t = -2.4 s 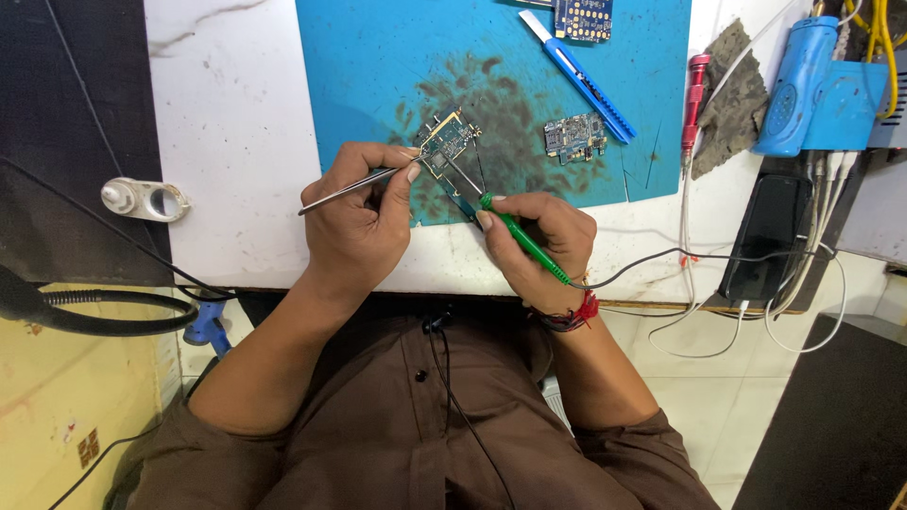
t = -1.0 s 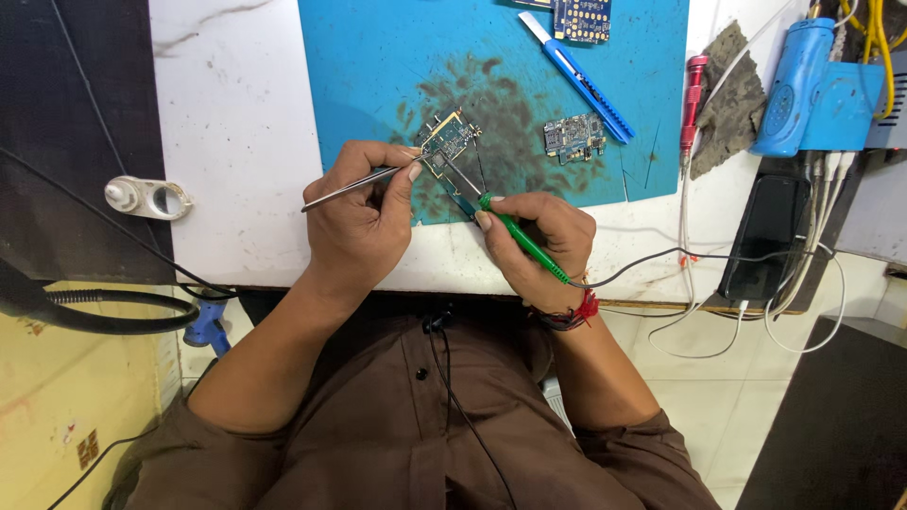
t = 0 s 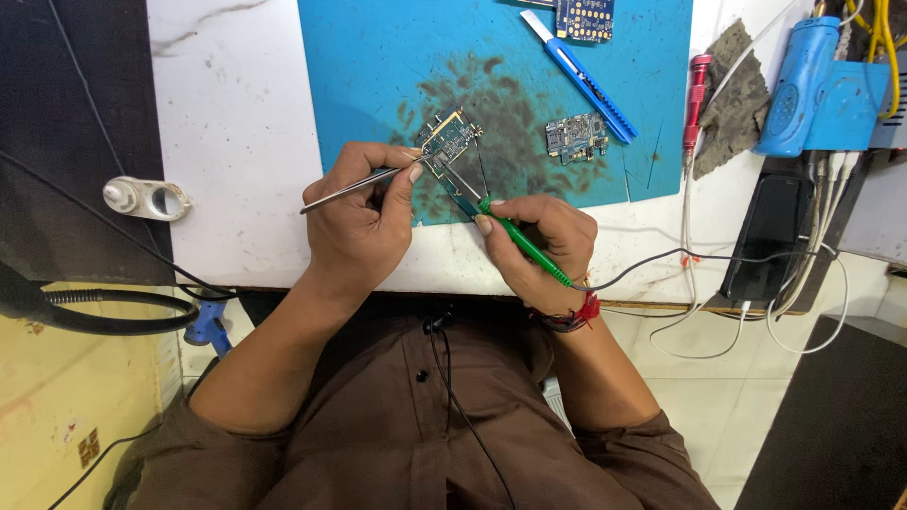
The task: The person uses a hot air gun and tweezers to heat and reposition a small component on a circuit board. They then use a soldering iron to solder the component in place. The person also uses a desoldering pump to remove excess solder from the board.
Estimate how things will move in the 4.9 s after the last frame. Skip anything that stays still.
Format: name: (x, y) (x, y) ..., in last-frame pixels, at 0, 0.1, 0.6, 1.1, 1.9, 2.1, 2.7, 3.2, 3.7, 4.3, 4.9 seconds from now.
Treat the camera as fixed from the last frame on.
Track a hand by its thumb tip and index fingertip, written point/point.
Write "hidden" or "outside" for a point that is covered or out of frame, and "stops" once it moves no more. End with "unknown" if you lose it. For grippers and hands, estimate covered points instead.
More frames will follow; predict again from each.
metal tweezers: (363, 184) (363, 184) (364, 182) (365, 182) (365, 183) (365, 183) (364, 182) (353, 175) (309, 159) (343, 173) (365, 182)
green soldering iron: (505, 224) (507, 221) (507, 222) (511, 222) (511, 225) (511, 227) (513, 226) (545, 207) (457, 131) (530, 167) (511, 212)
left hand: (415, 164)/(402, 161) (415, 162)/(402, 163) (415, 164)/(402, 161) (416, 165)/(404, 163) (416, 166)/(404, 164) (416, 165)/(404, 163) (416, 165)/(404, 165) (411, 160)/(401, 157) (371, 142)/(351, 136) (405, 158)/(390, 153) (412, 164)/(400, 161)
right hand: (487, 217)/(500, 207) (488, 216)/(500, 206) (491, 213)/(500, 206) (492, 215)/(504, 209) (494, 216)/(506, 213) (497, 216)/(506, 213) (496, 214)/(508, 211) (515, 209)/(514, 190) (478, 166)/(429, 117) (492, 183)/(526, 133) (492, 202)/(503, 194)

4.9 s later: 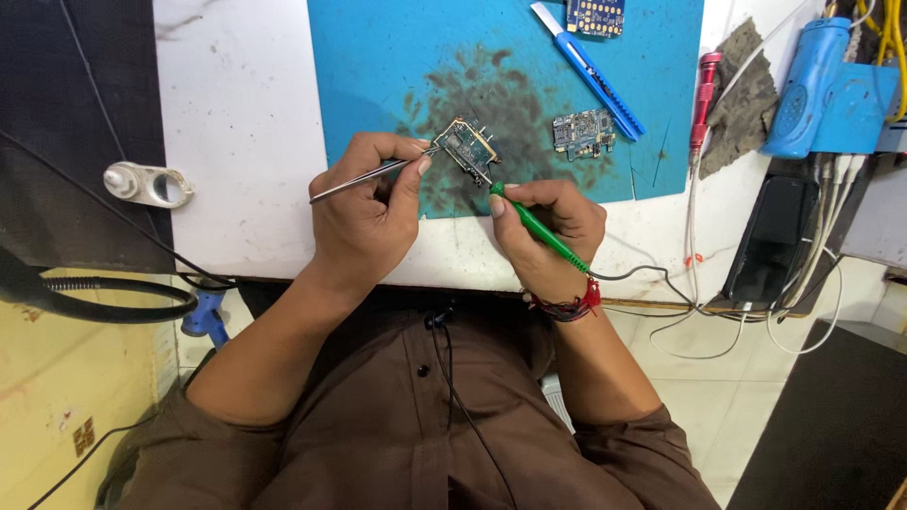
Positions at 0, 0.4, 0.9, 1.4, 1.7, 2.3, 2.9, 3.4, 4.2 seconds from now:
metal tweezers: (373, 174) (375, 176) (377, 178) (377, 178) (396, 186) stops
left hand: (421, 157)/(409, 154) (423, 159)/(410, 156) (423, 159)/(410, 156) (424, 160)/(411, 157) (439, 168)/(422, 161) stops

